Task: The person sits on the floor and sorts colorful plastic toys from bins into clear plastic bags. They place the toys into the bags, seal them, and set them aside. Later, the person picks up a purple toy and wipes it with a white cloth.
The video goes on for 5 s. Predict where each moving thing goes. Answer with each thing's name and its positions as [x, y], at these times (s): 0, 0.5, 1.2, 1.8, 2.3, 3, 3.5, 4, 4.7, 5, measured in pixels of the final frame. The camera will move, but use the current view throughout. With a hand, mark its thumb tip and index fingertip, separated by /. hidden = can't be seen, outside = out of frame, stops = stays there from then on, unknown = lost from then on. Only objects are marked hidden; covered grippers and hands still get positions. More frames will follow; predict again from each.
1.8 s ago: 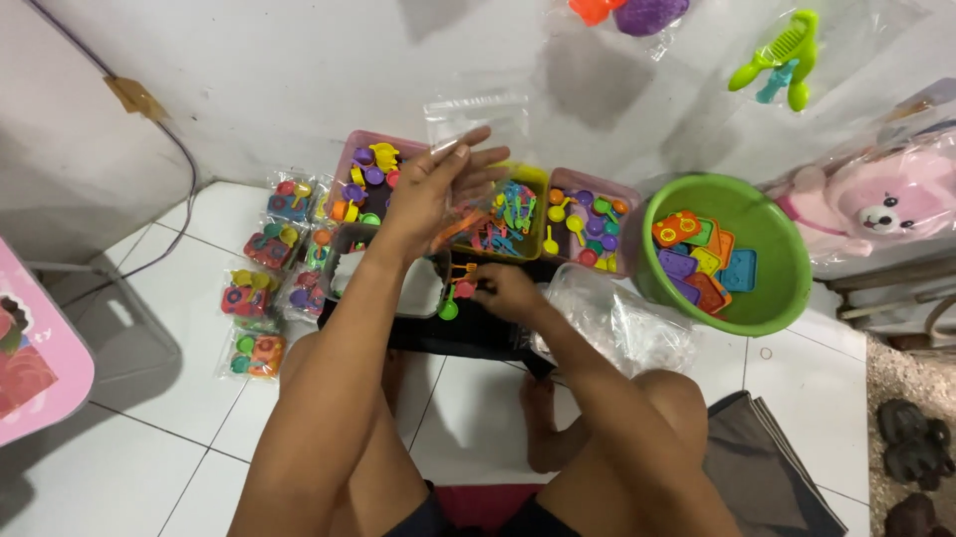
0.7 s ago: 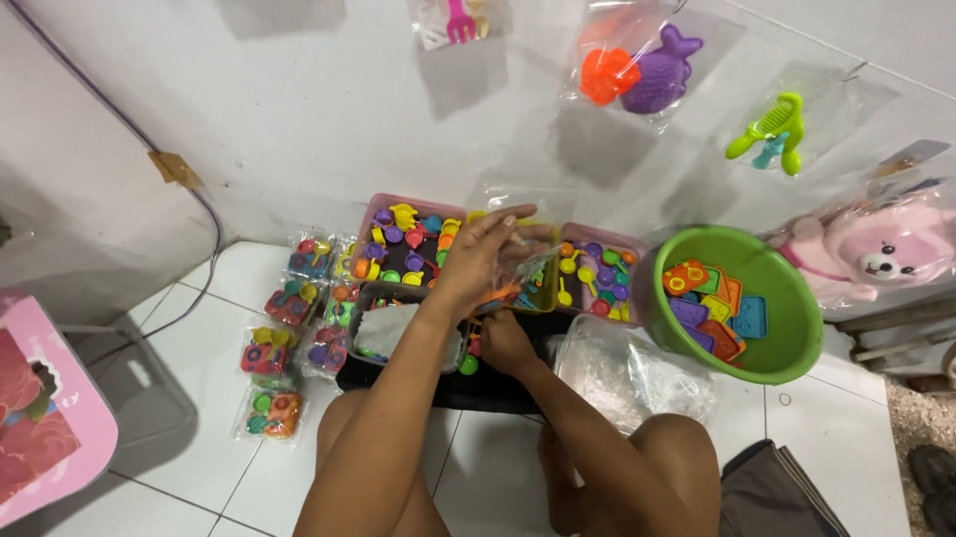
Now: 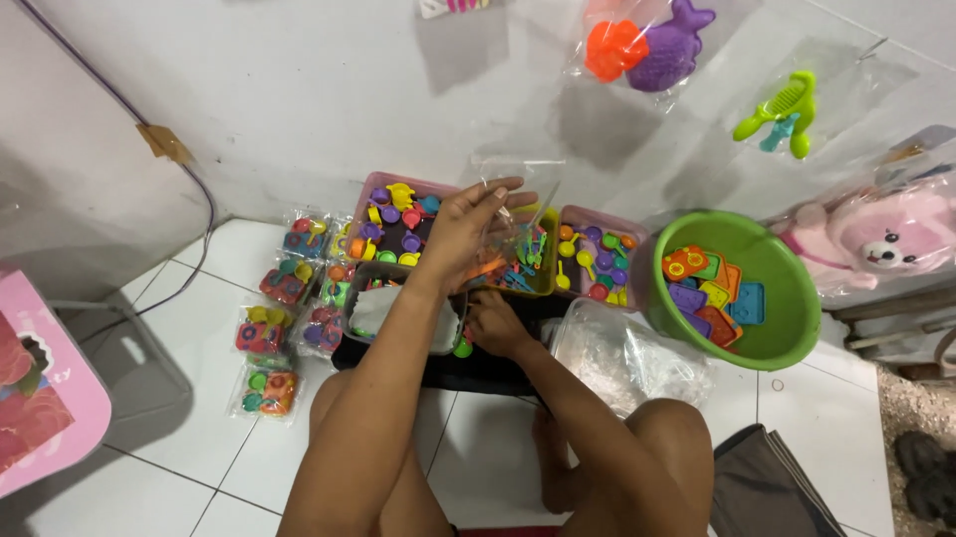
clear plastic bag with orange toy stove: [505, 221] [505, 218] [498, 221] [492, 215] [511, 236] [555, 280] [563, 291] stops
orange toy utensil set: hidden hidden [476, 317] [496, 314] [582, 238] [591, 239] [599, 240] [597, 241] [592, 245] [585, 247]
left hand: [502, 191]/[517, 179] [496, 193]/[512, 183] [491, 195]/[507, 184] [487, 192]/[502, 182] [509, 207]/[527, 196] [555, 251]/[563, 251] [563, 263]/[578, 263] [560, 258]/[573, 255] [571, 271]/[573, 255] [571, 276]/[572, 259]
right hand: [470, 320]/[470, 326] [472, 317]/[476, 320] [493, 325]/[485, 314] [508, 312]/[507, 307] [602, 245]/[605, 222] [609, 248]/[609, 233] [620, 244]/[621, 233] [614, 247]/[617, 234] [608, 250]/[607, 237] [604, 248]/[598, 235]

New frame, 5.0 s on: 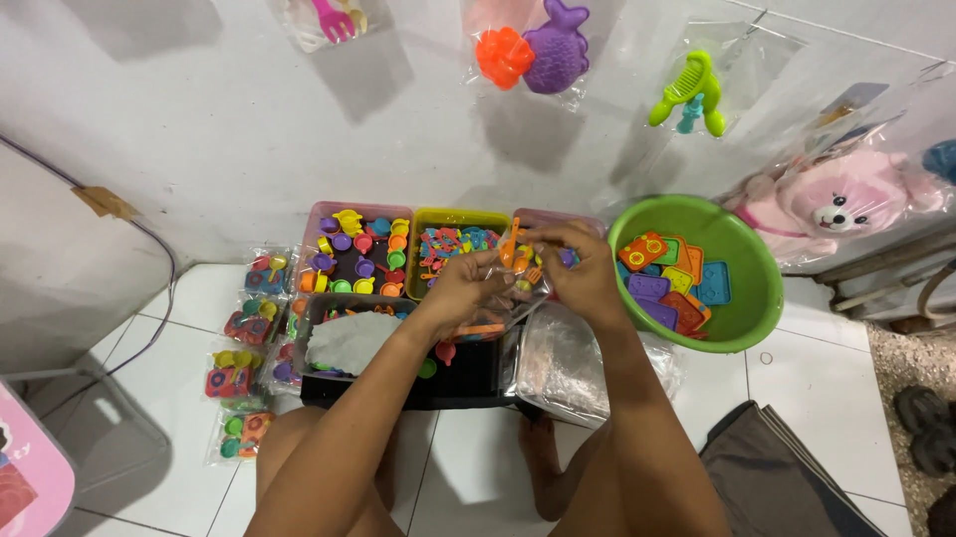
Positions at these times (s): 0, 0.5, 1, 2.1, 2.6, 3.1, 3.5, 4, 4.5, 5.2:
clear plastic bag with orange toy stove: [502, 292] [503, 291] [502, 294] [501, 277] [506, 280] [513, 272] [515, 276] [522, 274] [475, 219] [473, 211]
orange toy utensil set: [517, 249] [525, 243] [527, 243] [508, 258] [509, 251] [518, 247] [524, 257] [513, 281] [470, 229] [464, 245]
left hand: [512, 279]/[514, 261] [511, 283]/[514, 258] [507, 286]/[514, 254] [497, 260]/[503, 248] [511, 287]/[497, 242] [513, 286]/[517, 275] [517, 297]/[513, 290] [510, 289]/[514, 297] [490, 221]/[487, 234] [441, 213]/[460, 207]
right hand: [536, 248]/[527, 236] [544, 243]/[547, 220] [545, 241]/[551, 219] [512, 269]/[531, 206] [532, 245]/[539, 223] [540, 236]/[554, 209] [536, 238]/[547, 234] [537, 231]/[535, 221] [500, 280]/[497, 263] [483, 282]/[486, 263]

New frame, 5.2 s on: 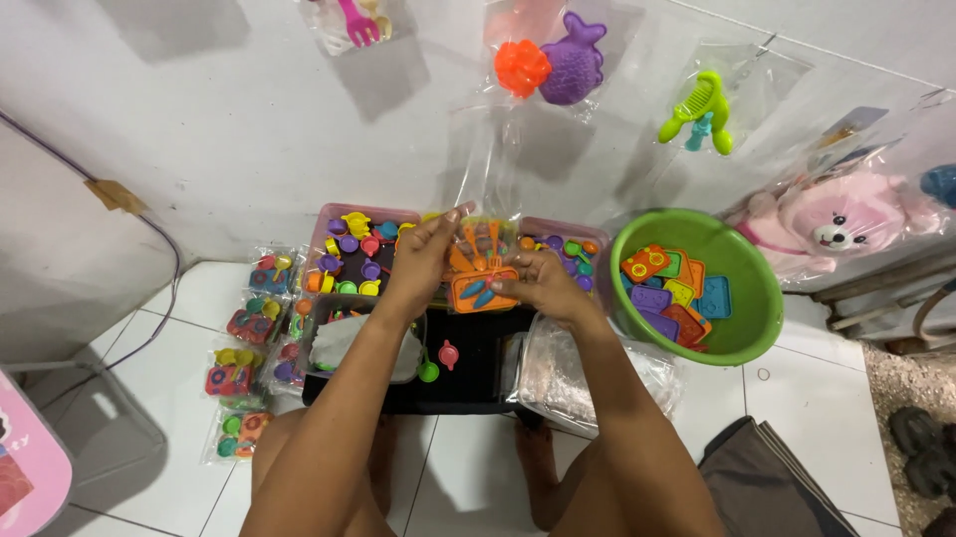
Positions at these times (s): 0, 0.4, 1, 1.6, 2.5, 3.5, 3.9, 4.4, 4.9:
clear plastic bag with orange toy stove: [484, 216] [476, 211] [480, 218] [484, 226] [480, 206] [497, 205] [503, 206] [499, 207] [494, 208]
orange toy utensil set: [474, 249] [478, 253] [484, 251] [487, 259] [482, 257] [492, 238] [501, 242] [496, 247] [492, 259]
left hand: [453, 217]/[472, 212] [474, 241]/[474, 237] [472, 245]/[468, 236] [485, 248]/[484, 245] [470, 224]/[486, 216] [495, 269]/[486, 220] [485, 225]/[481, 272] [472, 223]/[489, 218] [475, 234]/[488, 219]
right hand: [490, 287]/[493, 268] [490, 287]/[495, 272] [495, 290]/[496, 275] [491, 294]/[496, 274] [499, 297]/[494, 264] [499, 283]/[505, 249] [500, 277]/[505, 250] [501, 284]/[500, 251] [522, 237]/[504, 250]

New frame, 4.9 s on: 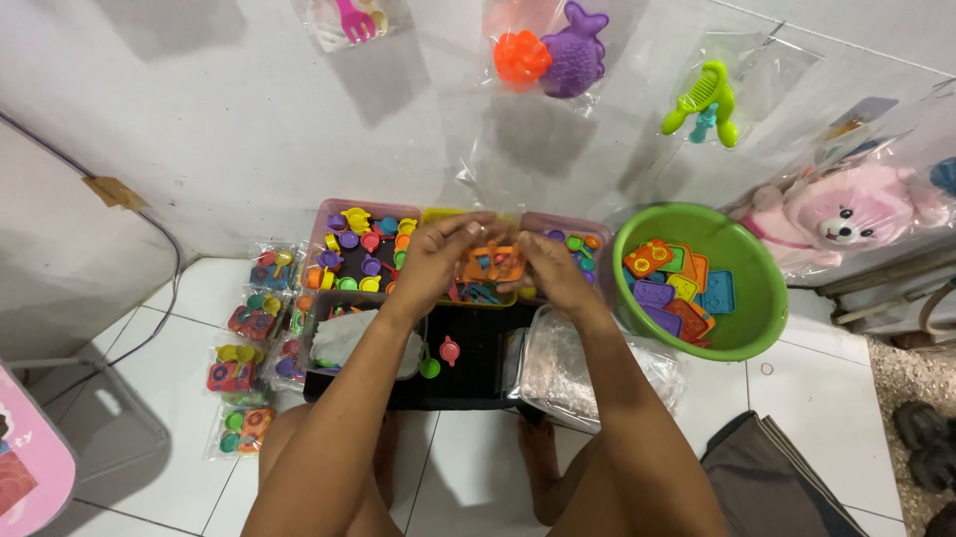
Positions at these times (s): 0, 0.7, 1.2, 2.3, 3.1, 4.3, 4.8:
clear plastic bag with orange toy stove: [493, 201] [465, 197] [450, 189] [495, 291] [520, 257] [506, 280] [505, 279]
orange toy utensil set: [491, 254] [462, 258] [450, 262] hidden hidden hidden hidden
small pinkish-red toy pot: [450, 351] [450, 351] hidden [517, 241] [543, 228] [548, 210] [530, 228]
left hand: [473, 228]/[487, 213] [432, 207]/[456, 196] [417, 209]/[441, 199] [490, 286]/[506, 309] [454, 257]/[504, 224] [504, 263]/[506, 260] [502, 263]/[508, 260]
right hand: [521, 231]/[503, 244] [487, 309]/[488, 287] [441, 353]/[447, 357] [531, 234]/[517, 243] [532, 234]/[534, 233] [546, 228]/[553, 203] [523, 243]/[528, 234]

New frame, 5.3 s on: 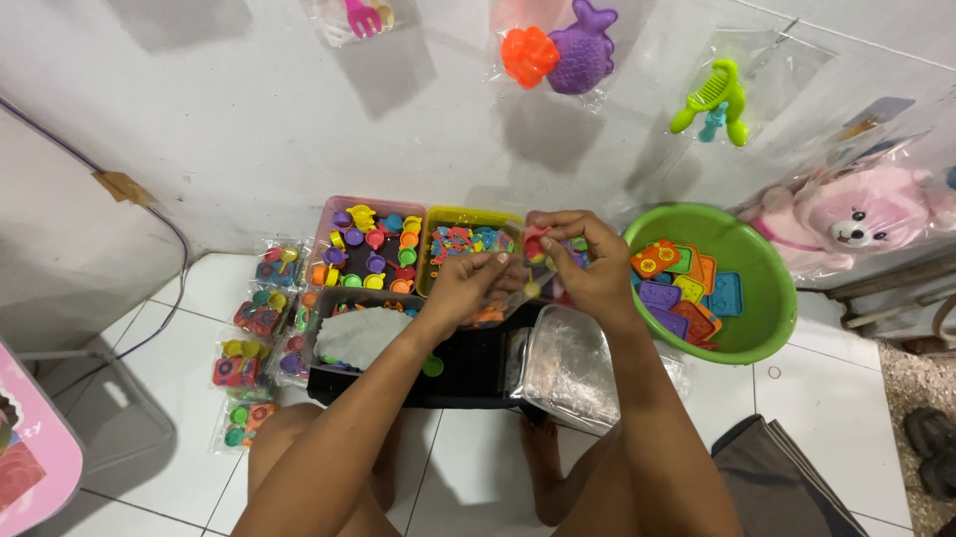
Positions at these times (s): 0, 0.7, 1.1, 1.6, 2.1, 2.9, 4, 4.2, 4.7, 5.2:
clear plastic bag with orange toy stove: [511, 277] [515, 269] [516, 266] [536, 266] [535, 259] [529, 244] [535, 228] [535, 228] [517, 207] [523, 208]
small pinkish-red toy pot: [535, 242] [533, 250] [532, 242] [550, 243] [547, 247] [526, 268] [530, 276] [530, 274] [520, 255] [520, 256]
left hand: [502, 258]/[516, 259] [508, 252]/[518, 256] [501, 248]/[509, 262] [528, 308]/[523, 267] [522, 307]/[521, 287] [516, 298]/[518, 281] [517, 291]/[517, 268] [510, 282]/[516, 263] [504, 257]/[507, 248] [502, 258]/[510, 244]
right hand: [535, 237]/[542, 240] [538, 236]/[542, 233] [529, 247]/[543, 204] [553, 228]/[565, 233] [569, 221]/[572, 220] [535, 237]/[538, 216] [530, 252]/[539, 239] [530, 249]/[535, 237] [535, 244]/[538, 231] [538, 248]/[538, 238]

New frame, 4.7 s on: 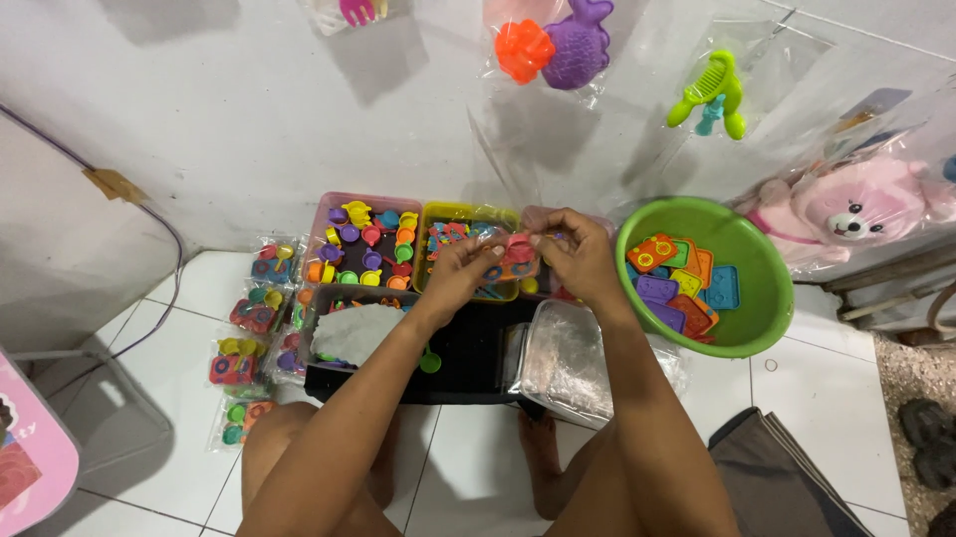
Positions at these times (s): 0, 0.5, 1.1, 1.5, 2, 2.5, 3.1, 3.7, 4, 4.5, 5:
clear plastic bag with orange toy stove: [515, 201] [520, 202] [447, 169] [411, 139] [424, 147] [468, 197] [548, 273] [550, 276] [551, 266] [529, 235] [505, 228]
small pinkish-red toy pot: [518, 249] [518, 250] [470, 206] [450, 198] [448, 205] [475, 242] [509, 313] [517, 313] [525, 306] [522, 274] [517, 274]
small green toy pan: [430, 361] [430, 361] [430, 361] [426, 353] [449, 329] [558, 225] [640, 219] [608, 230] [568, 249] [540, 225] [512, 231]
left hand: [502, 251]/[505, 242] [500, 252]/[508, 238] [445, 212]/[448, 196] [417, 199]/[427, 181] [418, 202]/[423, 180] [448, 221]/[456, 208] [498, 286]/[514, 278] [506, 288]/[522, 278] [505, 281]/[517, 265] [497, 258]/[509, 236] [508, 279]/[510, 253]
right hand: [533, 238]/[536, 225] [536, 242]/[536, 232] [523, 257]/[520, 249] [421, 366]/[427, 343] [450, 339]/[457, 324] [562, 231]/[573, 211] [641, 216]/[652, 203] [613, 225]/[618, 214] [622, 192]/[599, 199] [552, 260]/[554, 234] [534, 258]/[536, 245]

